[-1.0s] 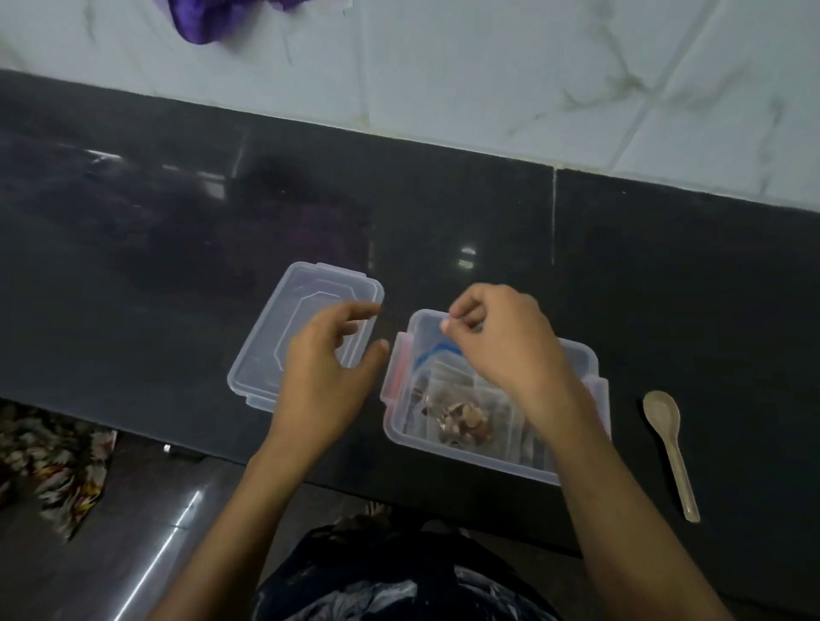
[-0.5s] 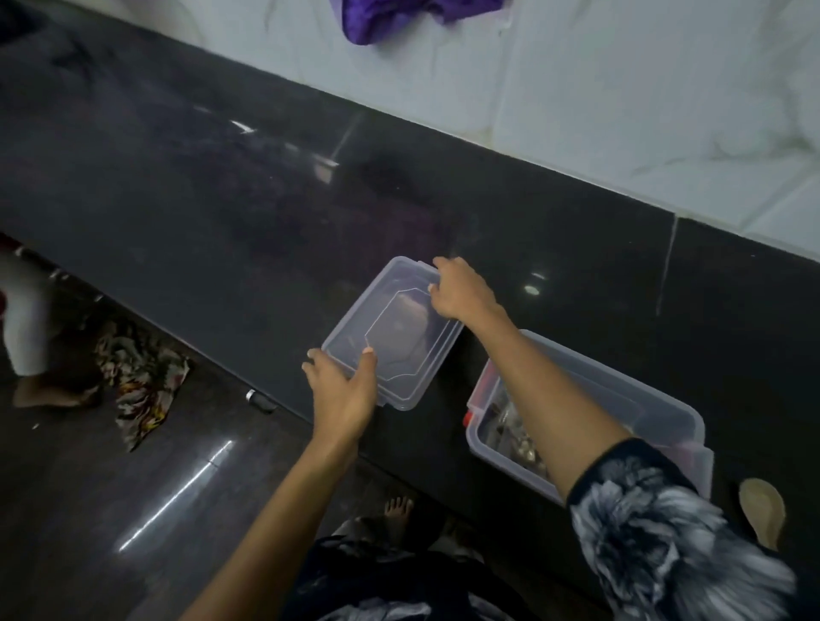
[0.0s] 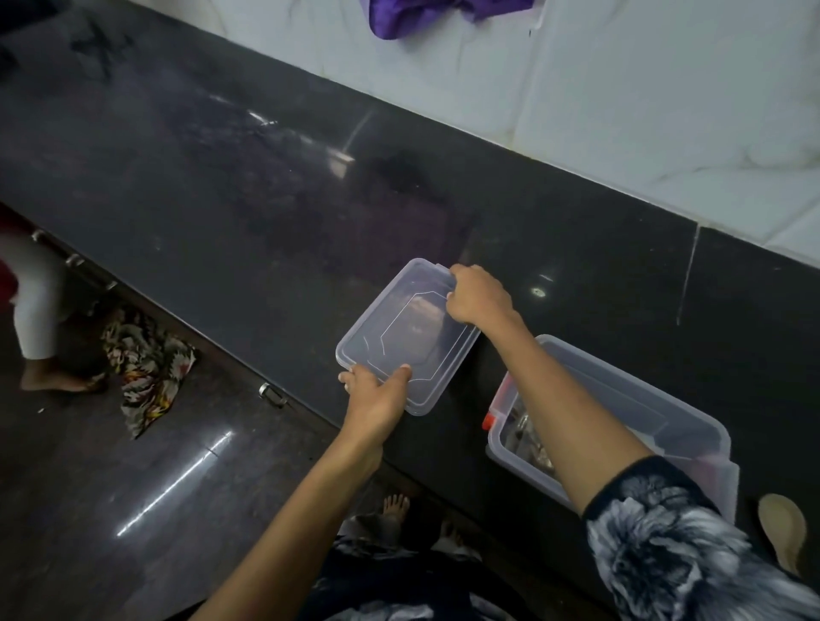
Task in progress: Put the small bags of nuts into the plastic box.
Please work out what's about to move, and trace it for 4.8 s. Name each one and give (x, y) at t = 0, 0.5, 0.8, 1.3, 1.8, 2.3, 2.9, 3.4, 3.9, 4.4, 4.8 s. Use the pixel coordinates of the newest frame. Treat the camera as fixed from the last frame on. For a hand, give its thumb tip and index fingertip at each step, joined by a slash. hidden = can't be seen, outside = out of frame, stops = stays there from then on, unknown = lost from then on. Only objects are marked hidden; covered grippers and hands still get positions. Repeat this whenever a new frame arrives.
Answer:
clear plastic lid: (411, 334) (452, 252) (574, 360) (613, 440) (614, 444) (610, 446) (602, 442) stops
clear plastic box with red latches: (610, 431) (610, 431) (610, 431) (610, 431) (610, 431) (610, 431) (610, 431) (607, 447) (606, 446) (600, 444) (596, 444)
left hand: (402, 363)/(365, 357) (383, 282)/(362, 246) (483, 349)/(488, 304) (522, 394)/(525, 341) (525, 395)/(528, 341) (528, 397)/(530, 346) (528, 395)/(531, 338) (530, 402)/(516, 388) (529, 396)/(512, 359) (527, 395)/(516, 338) (528, 393)/(516, 349)
right hand: (452, 294)/(455, 272) (533, 212)/(554, 182) (660, 367)/(680, 347) (694, 490)/(730, 464) (698, 509)/(731, 485) (687, 509)/(730, 493) (718, 425)/(713, 419) (718, 426)/(710, 421) (715, 423)/(712, 426) (710, 449)/(697, 489) (711, 468)/(736, 484)

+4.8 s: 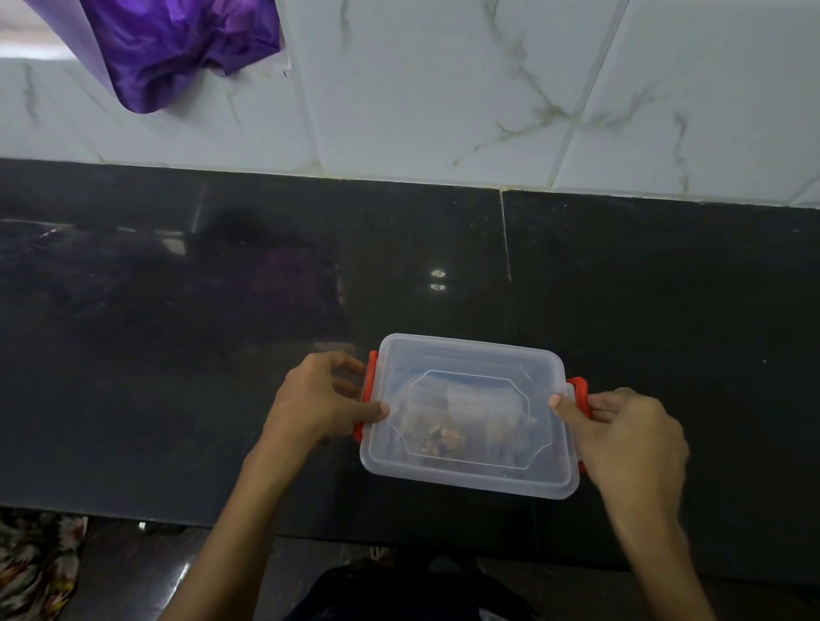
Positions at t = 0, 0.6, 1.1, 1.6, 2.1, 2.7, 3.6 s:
clear plastic lid: (469, 415) (469, 415) (470, 362) (405, 241) (391, 246) stops
clear plastic box with red latches: (468, 420) (469, 420) (470, 367) (405, 251) (392, 255) stops
beige spoon: (638, 407) (638, 407) (638, 407) (638, 407) (638, 407) (638, 407) (652, 439)
left hand: (388, 406)/(369, 367) (345, 389)/(358, 382) (361, 383)/(374, 379) (395, 306)/(384, 297) (393, 295)/(378, 286) (435, 333)/(388, 283) (513, 394)/(486, 332)
right hand: (553, 397)/(578, 399) (584, 411)/(570, 402) (555, 337)/(540, 342) (434, 166)/(427, 164) (408, 188)/(401, 187) (471, 232)/(457, 214) (661, 458)/(654, 452)

